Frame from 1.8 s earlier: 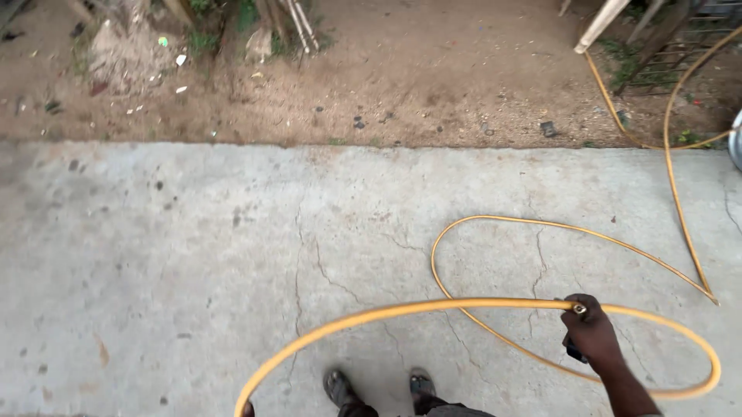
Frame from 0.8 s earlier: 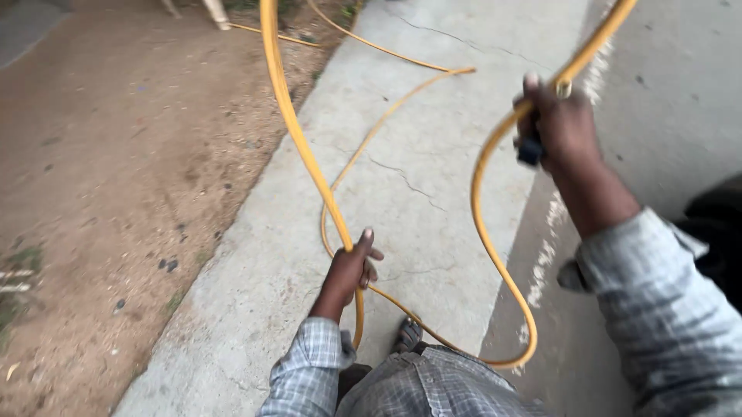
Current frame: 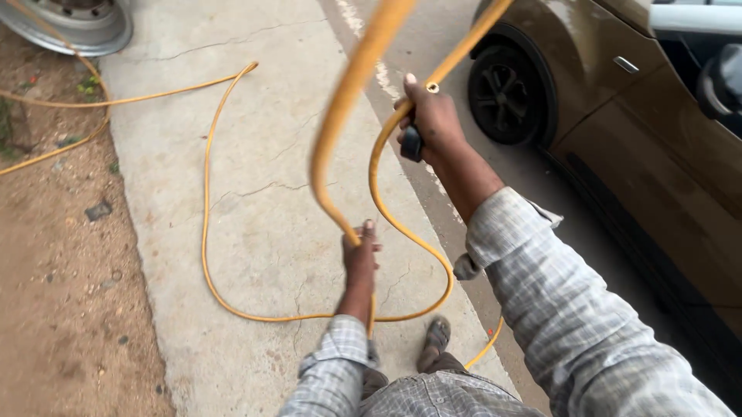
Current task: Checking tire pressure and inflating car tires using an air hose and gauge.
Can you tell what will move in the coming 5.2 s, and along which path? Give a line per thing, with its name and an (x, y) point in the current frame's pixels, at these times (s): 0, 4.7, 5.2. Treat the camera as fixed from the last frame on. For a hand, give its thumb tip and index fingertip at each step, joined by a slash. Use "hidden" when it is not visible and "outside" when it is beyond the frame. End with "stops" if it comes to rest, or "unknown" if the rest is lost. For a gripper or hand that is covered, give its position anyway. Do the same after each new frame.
black tire pressure gauge with brass tip: (415, 132) (605, 361) (534, 354)
right hand: (406, 76)/(397, 106) (600, 332)/(595, 335) (537, 322)/(518, 327)

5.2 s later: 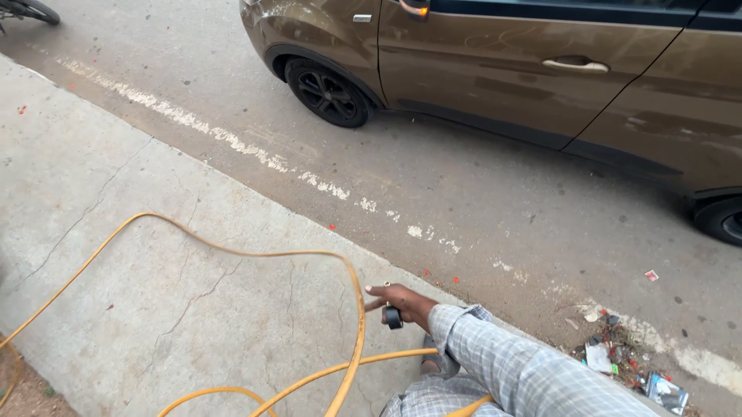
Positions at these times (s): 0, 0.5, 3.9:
long yellow air hose: hidden (323, 358) (351, 272)
black tire pressure gauge with brass tip: (391, 310) (338, 315) (458, 228)
right hand: (368, 286)/(374, 296) (314, 300)/(312, 296) (440, 216)/(439, 219)

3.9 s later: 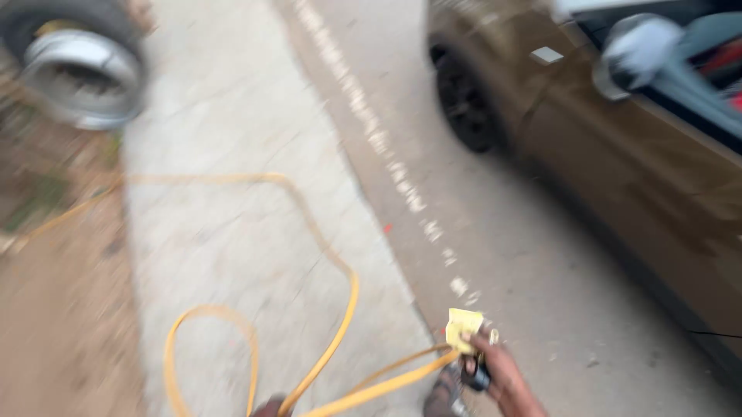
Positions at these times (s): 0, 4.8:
long yellow air hose: (345, 324) outside
left hand: outside/(277, 412) outside

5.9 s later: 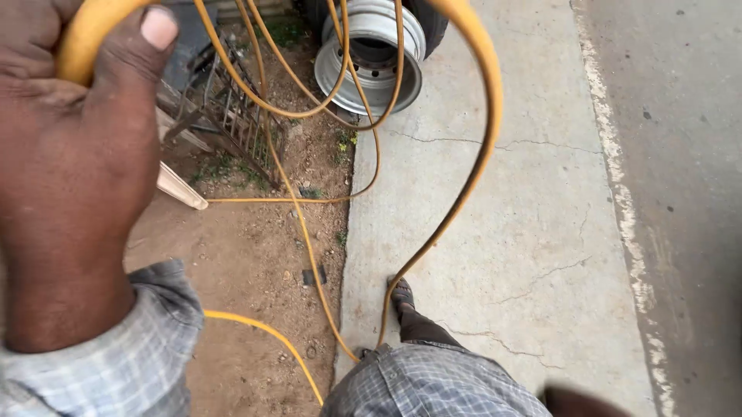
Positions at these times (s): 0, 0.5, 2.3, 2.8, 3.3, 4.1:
long yellow air hose: (493, 98) (426, 115) (61, 53) outside outside (295, 199)
black tire pressure gauge with brass tip: hidden (414, 199) (449, 12) hidden hidden (317, 160)
left hand: (151, 70)/(148, 62) (97, 132)/(111, 138) outside/(14, 317) (16, 94)/(45, 86) (211, 129)/(225, 131) (320, 259)/(316, 262)
right hand: (542, 384)/(543, 382) (389, 171)/(391, 179) outside unknown

